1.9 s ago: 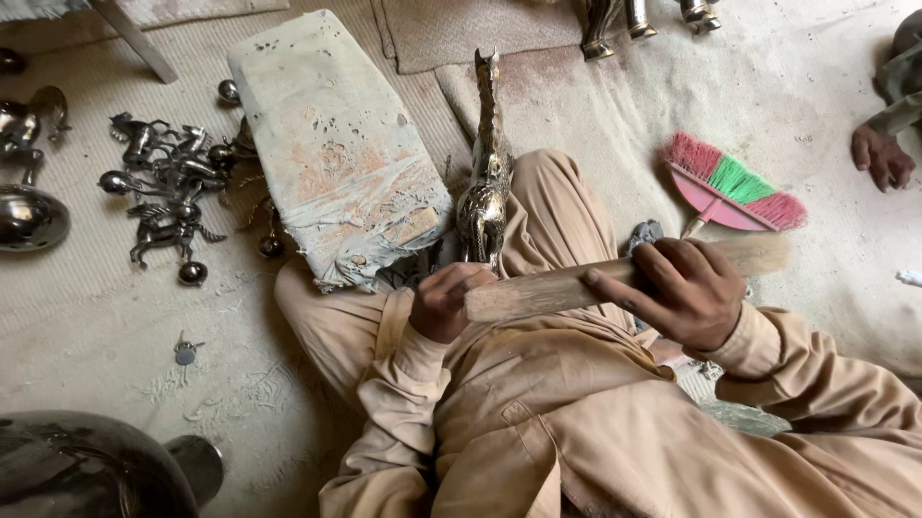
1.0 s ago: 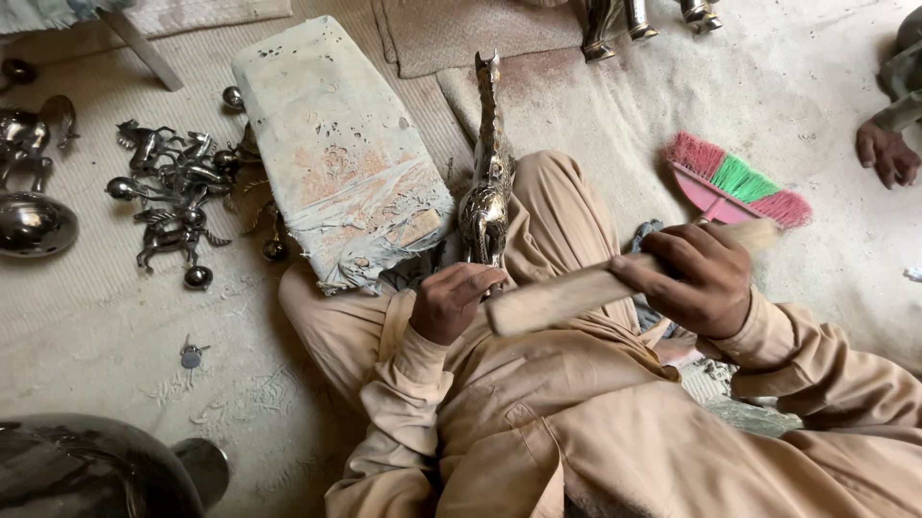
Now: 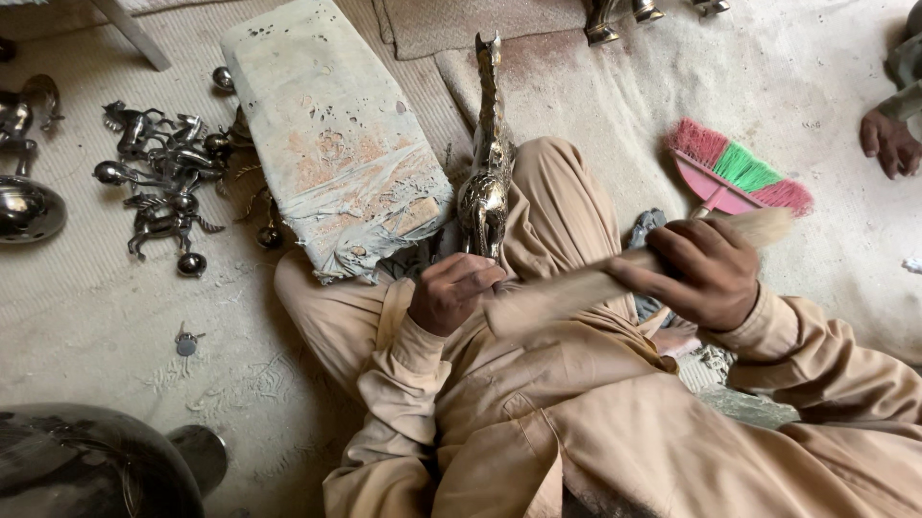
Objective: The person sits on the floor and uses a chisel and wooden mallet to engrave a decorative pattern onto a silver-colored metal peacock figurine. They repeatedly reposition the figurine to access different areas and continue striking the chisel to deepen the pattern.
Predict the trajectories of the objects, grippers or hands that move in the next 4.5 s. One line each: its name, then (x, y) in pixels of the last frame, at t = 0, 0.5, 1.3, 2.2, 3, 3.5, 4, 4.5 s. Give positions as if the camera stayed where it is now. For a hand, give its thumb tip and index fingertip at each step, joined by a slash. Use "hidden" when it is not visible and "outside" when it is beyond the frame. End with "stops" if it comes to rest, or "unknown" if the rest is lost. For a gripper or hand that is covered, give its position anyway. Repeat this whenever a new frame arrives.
engraved silver metal animal figurine: (487, 181) (487, 181) (487, 181) (487, 181) (487, 181) (487, 181) (515, 175) (700, 109)
flat wooden mallet stick: (634, 273) (634, 273) (631, 263) (637, 256) (663, 205) hidden hidden hidden
small metal chisel with red band: hidden hidden hidden hidden (408, 254) (456, 240) (460, 236) (453, 126)
left hand: (490, 277)/(501, 271) (490, 279)/(500, 271) (494, 280)/(502, 270) (491, 279)/(498, 271) (430, 253)/(423, 248) (464, 249)/(475, 250) (463, 241)/(484, 247) (459, 138)/(477, 143)
right hand: (626, 265)/(614, 259) (626, 270)/(610, 263) (627, 254)/(600, 250) (633, 246)/(614, 236) (646, 224)/(666, 184) (556, 105)/(562, 79) (532, 62)/(526, 26) (773, 18)/outside

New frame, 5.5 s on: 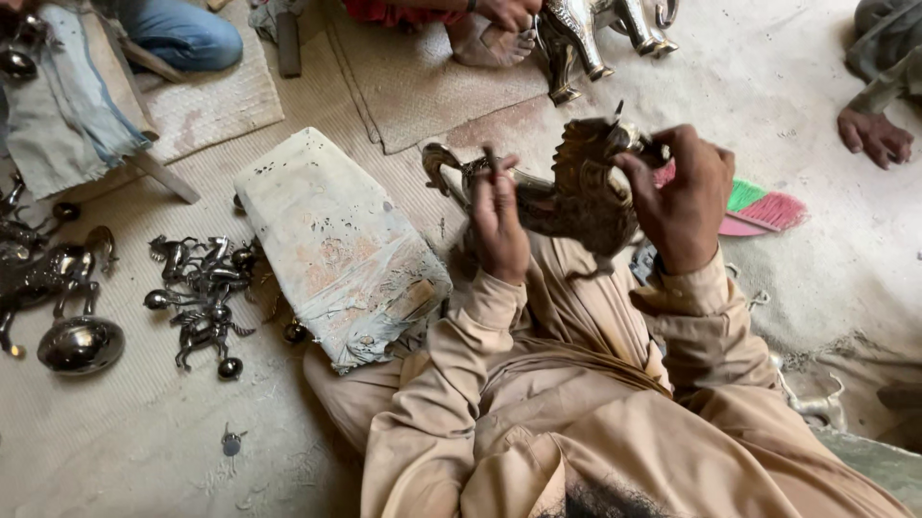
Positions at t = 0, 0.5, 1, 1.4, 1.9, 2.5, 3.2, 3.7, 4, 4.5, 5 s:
engraved silver metal animal figurine: (562, 201) (500, 299) (482, 321) (483, 309) (494, 319) (476, 303) stops
flat wooden mallet stick: hidden hidden hidden hidden (635, 284) (620, 242) (568, 133) (549, 84) (549, 83) (561, 84) (577, 103)
small metal chisel with red band: (494, 165) (459, 264) (435, 317) (494, 345) (482, 340) (428, 256) (409, 161) (426, 153) (421, 155) (423, 157) (424, 163)
left hand: (493, 179)/(512, 170) (456, 277)/(474, 284) (439, 329)/(462, 327) (499, 353)/(509, 354) (487, 358)/(499, 356) (436, 262)/(434, 251) (435, 182)/(412, 145) (443, 181)/(436, 144) (441, 180)/(429, 145) (441, 181)/(428, 149) (442, 186)/(427, 156)
right hand: (616, 161)/(653, 153) (542, 388)/(551, 340) (484, 290)/(466, 291) (493, 298)/(481, 284) (540, 280)/(538, 269) (615, 253)/(625, 238) (583, 157)/(558, 105) (576, 85)/(544, 72) (578, 91)/(547, 76) (588, 95)/(549, 83) (590, 96)/(550, 82)

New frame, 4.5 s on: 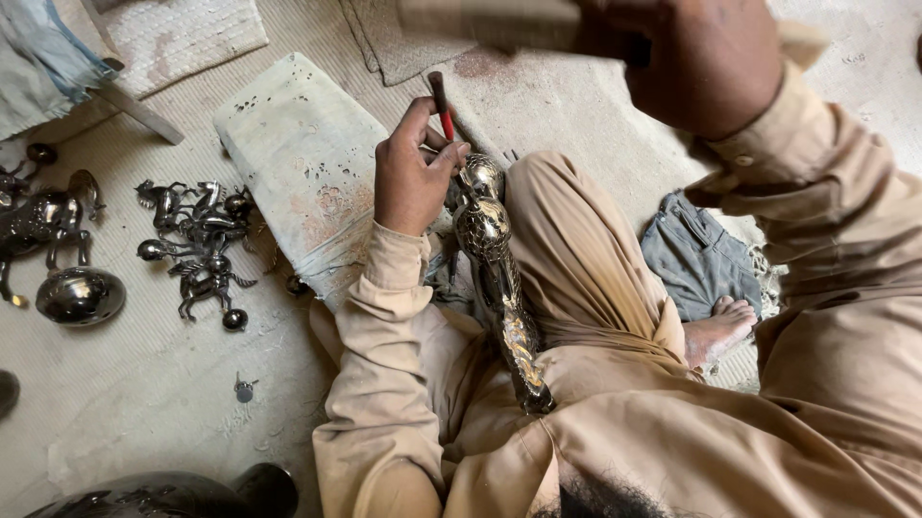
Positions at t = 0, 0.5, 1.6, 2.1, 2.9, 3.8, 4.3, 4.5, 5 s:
flat wooden mallet stick: (612, 26) (632, 51) (642, 96) (620, 95) (646, 140) (647, 155) (620, 176) (619, 184) (626, 194)
small metal chisel with red band: (444, 115) (445, 122) (441, 136) (444, 140) (458, 152) (452, 157) hidden hidden hidden
left hand: (464, 143)/(449, 105) (466, 148)/(449, 113) (468, 157)/(450, 126) (470, 160)/(452, 132) (474, 171)/(461, 141) (470, 173)/(458, 148) (466, 187)/(458, 170) (466, 190)/(459, 173) (465, 194)/(454, 184)
right hand: (644, 38)/(597, 22) (648, 39)/(599, 21) (640, 86)/(597, 59) (645, 101)/(602, 76) (659, 136)/(618, 111) (662, 157)/(622, 126) (644, 173)/(605, 153) (644, 175)/(612, 157) (642, 189)/(609, 172)

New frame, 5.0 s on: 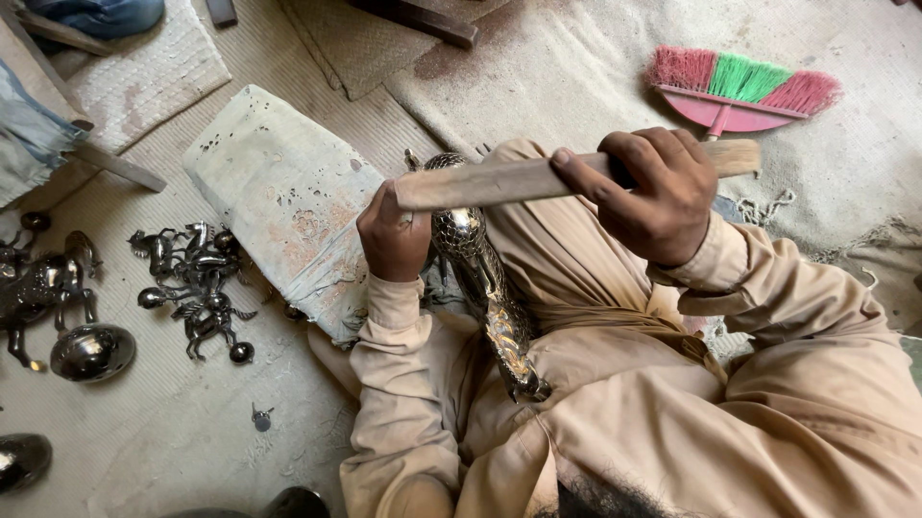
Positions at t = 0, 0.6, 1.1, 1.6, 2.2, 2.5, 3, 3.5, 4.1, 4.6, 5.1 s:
flat wooden mallet stick: (576, 176) (566, 180) (578, 185) (577, 193) (584, 186) (585, 199) (586, 187) (591, 202) (589, 227) (595, 177) (588, 209)
small metal chisel with red band: hidden (401, 205) hidden hidden hidden (445, 210) hidden hidden (439, 222) (405, 219) (434, 220)
left hand: (426, 187)/(413, 179) (423, 193)/(404, 191) (430, 196)/(425, 184) (431, 195)/(424, 188) (445, 198)/(437, 188) (451, 204)/(446, 190) (447, 204)/(444, 195) (452, 214)/(452, 202) (450, 218)/(456, 206) (423, 207)/(405, 205) (451, 204)/(448, 198)
right hand: (596, 165)/(558, 153) (595, 187)/(561, 144) (588, 175)/(554, 167) (590, 177)/(558, 168) (594, 177)/(568, 167) (598, 184)/(576, 180) (594, 189)/(574, 174) (594, 195)/(575, 189) (588, 208)/(576, 205) (619, 180)/(599, 151) (601, 194)/(583, 184)

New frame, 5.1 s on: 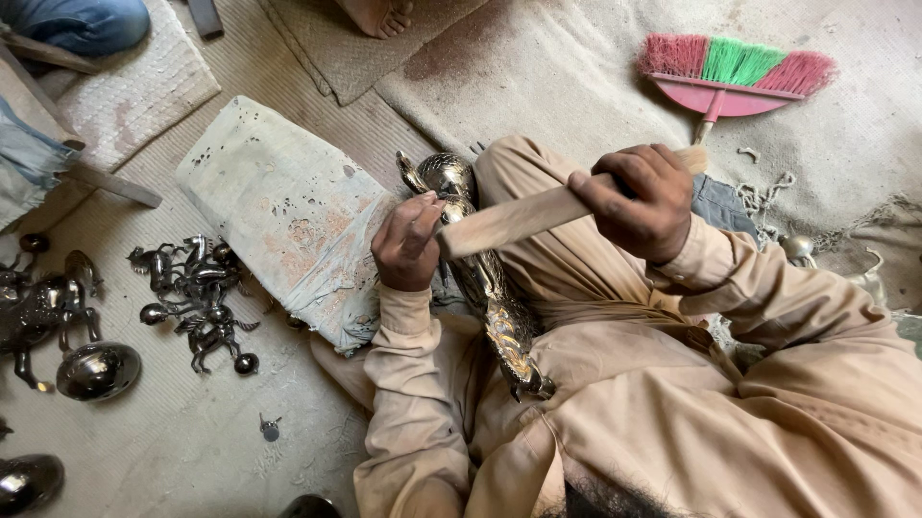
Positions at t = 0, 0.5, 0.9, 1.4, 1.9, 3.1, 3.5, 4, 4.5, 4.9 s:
engraved silver metal animal figurine: (483, 275) (483, 275) (483, 275) (483, 275) (483, 275) (483, 275) (454, 292) (456, 272) (461, 254) (431, 205)
small metal chisel with red band: (422, 222) (429, 219) hidden hidden hidden (400, 274) (455, 294) (455, 287) (444, 271) (355, 371)
left hand: (439, 204)/(434, 198) (444, 204)/(447, 196) (441, 209)/(448, 198) (448, 210)/(452, 197) (451, 211)/(453, 199) (415, 280)/(423, 277) (468, 309)/(478, 304) (470, 299)/(483, 285) (448, 279)/(463, 272) (356, 374)/(354, 361)
right hand: (586, 186)/(566, 177) (590, 188)/(574, 178) (591, 183)/(577, 174) (592, 186)/(581, 174) (595, 189)/(580, 178) (554, 347)/(530, 350) outside (506, 429)/(480, 416) (407, 212)/(384, 206) (335, 94)/(328, 90)

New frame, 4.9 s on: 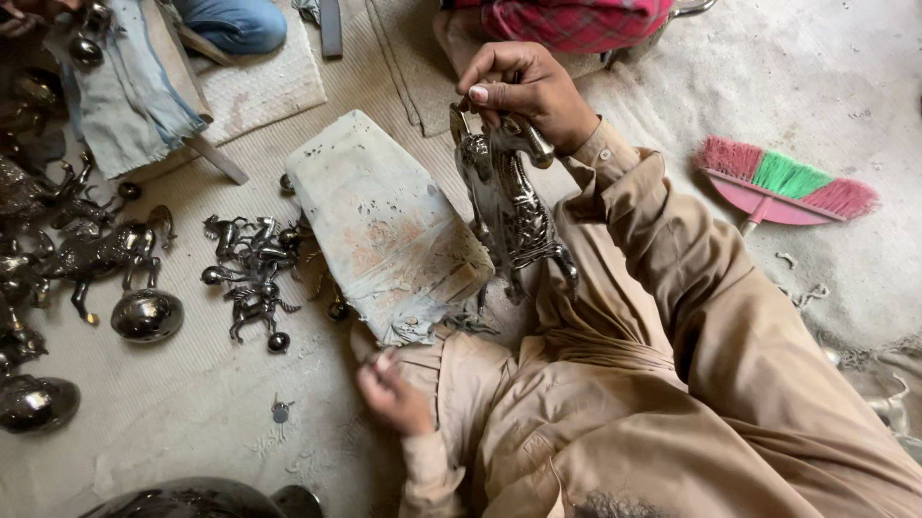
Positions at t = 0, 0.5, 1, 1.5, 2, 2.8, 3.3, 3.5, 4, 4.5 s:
engraved silver metal animal figurine: (507, 209) (489, 200) (496, 195) (497, 182) (506, 166) (472, 213) (462, 231) (453, 222) (434, 244) (426, 236)
small metal chisel with red band: (379, 360) hidden hidden hidden hidden (388, 363) (409, 316) (420, 290) (407, 298) hidden
left hand: (381, 362)/(380, 351) (380, 395)/(367, 411) (370, 397)/(362, 416) (371, 415)/(366, 429) (357, 423)/(352, 431) (385, 357)/(383, 343) (441, 250)/(431, 222) (432, 262)/(422, 238) (416, 275)/(400, 248) (414, 310)/(421, 303)
right hand: (471, 92)/(466, 89) (444, 88)/(440, 88) (459, 108)/(459, 117) (473, 107)/(479, 118) (464, 37)/(460, 56) (395, 91)/(388, 93) (471, 142)/(448, 104) (528, 144)/(519, 140) (495, 194)/(501, 217) (515, 168)/(480, 179)

